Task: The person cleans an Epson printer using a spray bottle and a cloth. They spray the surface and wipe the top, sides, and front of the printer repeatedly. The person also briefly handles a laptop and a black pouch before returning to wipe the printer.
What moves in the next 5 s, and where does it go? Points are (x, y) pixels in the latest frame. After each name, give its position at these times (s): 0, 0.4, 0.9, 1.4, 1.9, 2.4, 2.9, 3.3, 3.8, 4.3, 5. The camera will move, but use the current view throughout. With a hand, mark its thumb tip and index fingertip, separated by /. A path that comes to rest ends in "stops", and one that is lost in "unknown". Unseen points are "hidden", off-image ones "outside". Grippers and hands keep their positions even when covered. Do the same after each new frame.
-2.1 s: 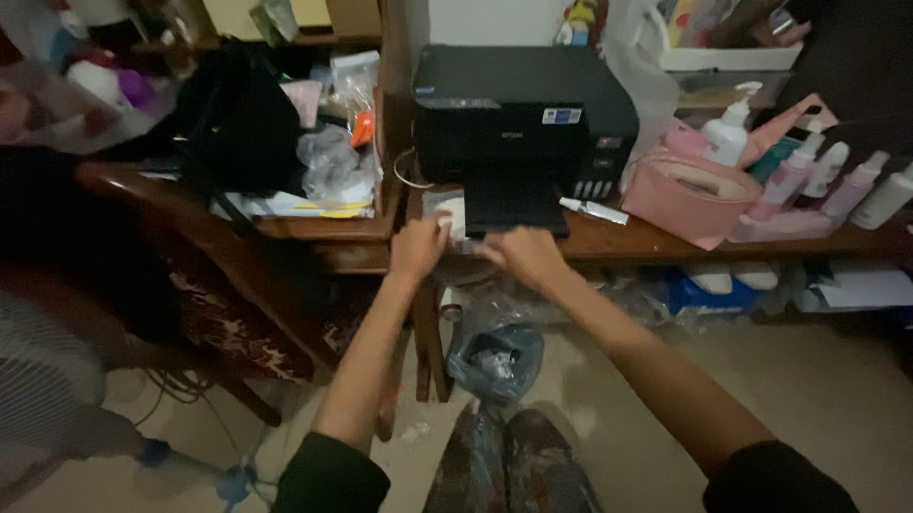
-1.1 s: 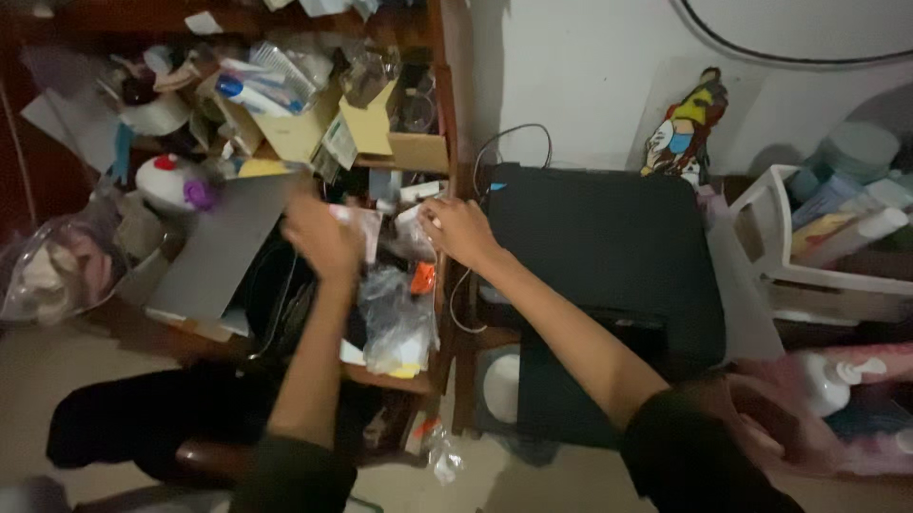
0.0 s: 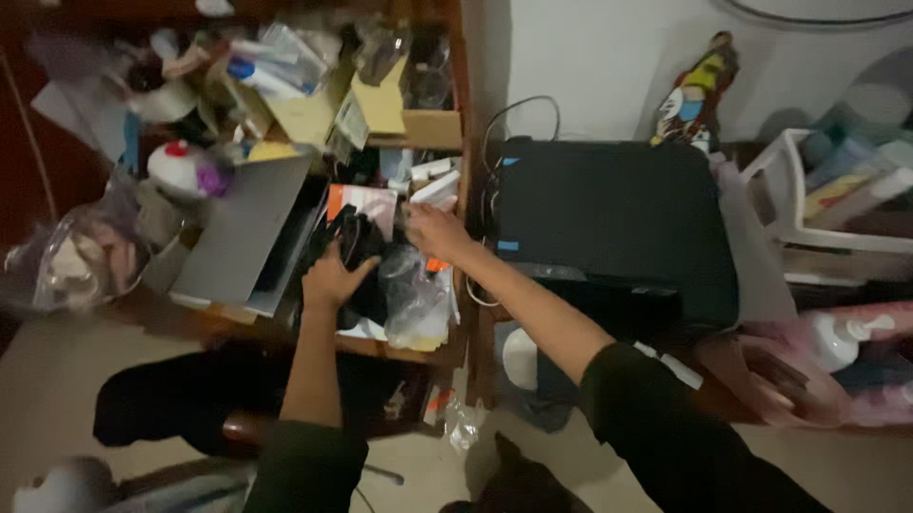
black handbag: (349, 264) (326, 285) (313, 263) (308, 168) (283, 255) (261, 379) outside outside outside outside hidden
silver laptop: (250, 235) (250, 235) (250, 235) (250, 235) (250, 235) (250, 235) (250, 235) (250, 235) (250, 235) (250, 235) (262, 259)
left hand: (373, 265)/(333, 240) (318, 280)/(316, 275) (301, 258)/(303, 251) (282, 128)/(279, 121) (260, 218)/(243, 207) (213, 359)/(193, 357) outside outside outside outside (301, 300)/(268, 277)
right hand: (412, 242)/(406, 210) (343, 247)/(296, 248) (325, 218)/(305, 217) (338, 93)/(293, 69) (279, 188)/(231, 152) (206, 334)/(183, 309) outside outside outside outside (347, 291)/(327, 262)

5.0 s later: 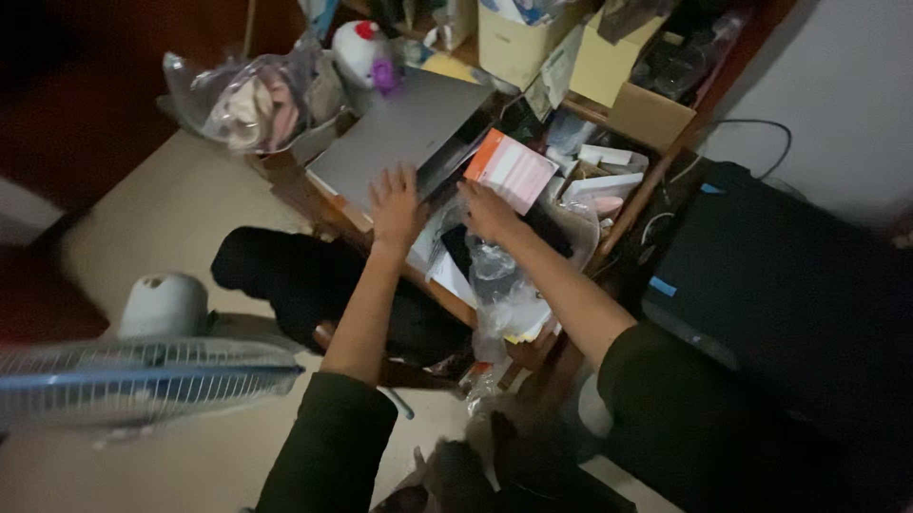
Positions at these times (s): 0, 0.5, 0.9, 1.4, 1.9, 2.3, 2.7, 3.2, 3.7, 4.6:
silver laptop: (404, 143) (408, 136) (407, 138) (390, 116) (377, 108) (377, 120) (373, 121) (373, 123) (373, 123) (414, 149)
left hand: (425, 204)/(409, 166) (394, 187)/(400, 159) (369, 164)/(371, 144) (303, 54)/(298, 46) (302, 56)/(286, 50) (292, 74)/(277, 66) (282, 72)/(271, 67) (283, 62)/(272, 61) (288, 63)/(271, 42) (793, 226)/(817, 198)
right hand: (465, 217)/(463, 181) (464, 171)/(476, 163) (479, 147)/(473, 154) (479, 175)/(481, 177) (436, 138)/(447, 119) (427, 110)/(438, 104) (432, 107)/(440, 108) (430, 107)/(436, 100) (460, 126)/(463, 111) (839, 284)/(875, 272)

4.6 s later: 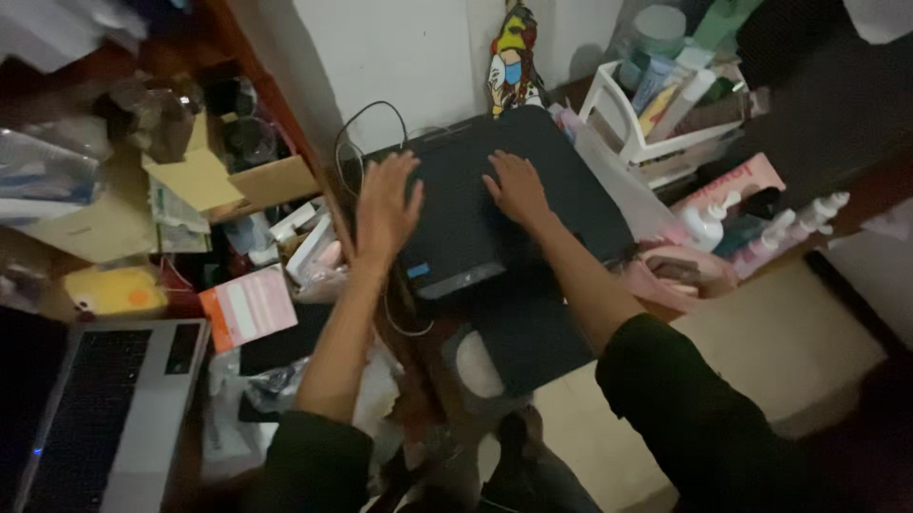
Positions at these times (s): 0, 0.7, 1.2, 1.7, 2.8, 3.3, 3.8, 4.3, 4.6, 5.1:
black Epson printer: (506, 214) (482, 229) (483, 223) (483, 224) (489, 212) (489, 226) (489, 222) (493, 226) (487, 220) (502, 222)
left hand: (418, 183)/(410, 156) (422, 150)/(411, 143) (416, 153)/(415, 152) (397, 164)/(389, 156) (443, 255)/(439, 242) (482, 305)/(474, 282) (468, 355)/(486, 323) (472, 338)/(461, 333) (476, 314)/(466, 313) (490, 291)/(482, 299)
right hand: (486, 177)/(491, 154) (471, 127)/(474, 126) (472, 134)/(476, 131) (470, 122)/(483, 125) (498, 281)/(501, 263) (492, 286)/(499, 267) (518, 326)/(516, 314) (519, 327)/(517, 317) (507, 316)/(504, 308) (484, 304)/(494, 295)

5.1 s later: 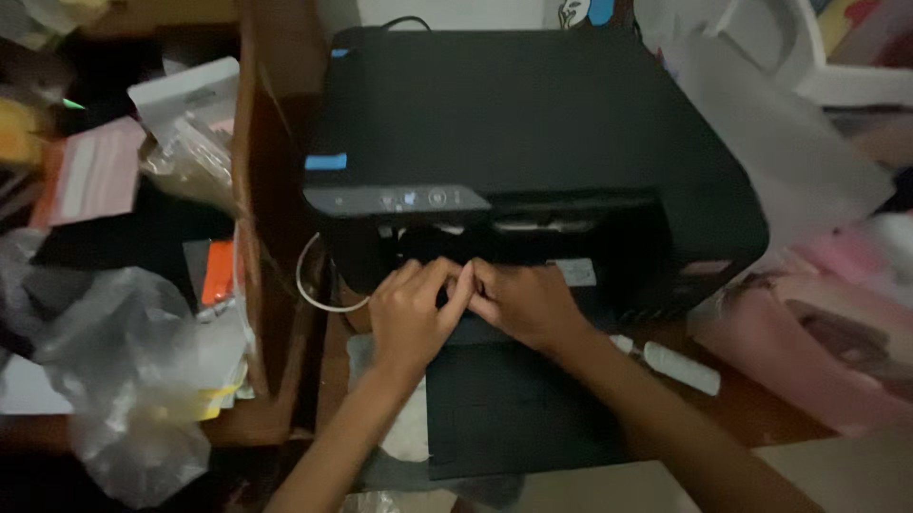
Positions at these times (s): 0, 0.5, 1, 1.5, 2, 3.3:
left hand: (468, 269)/(452, 282) (467, 262)/(455, 269) (466, 261)/(448, 267) (469, 264)/(449, 270) (464, 265)/(448, 257) (439, 290)/(439, 282)
right hand: (457, 295)/(481, 286) (474, 281)/(485, 279) (473, 278)/(484, 273) (476, 281)/(486, 283) (475, 278)/(485, 282) (450, 267)/(453, 257)

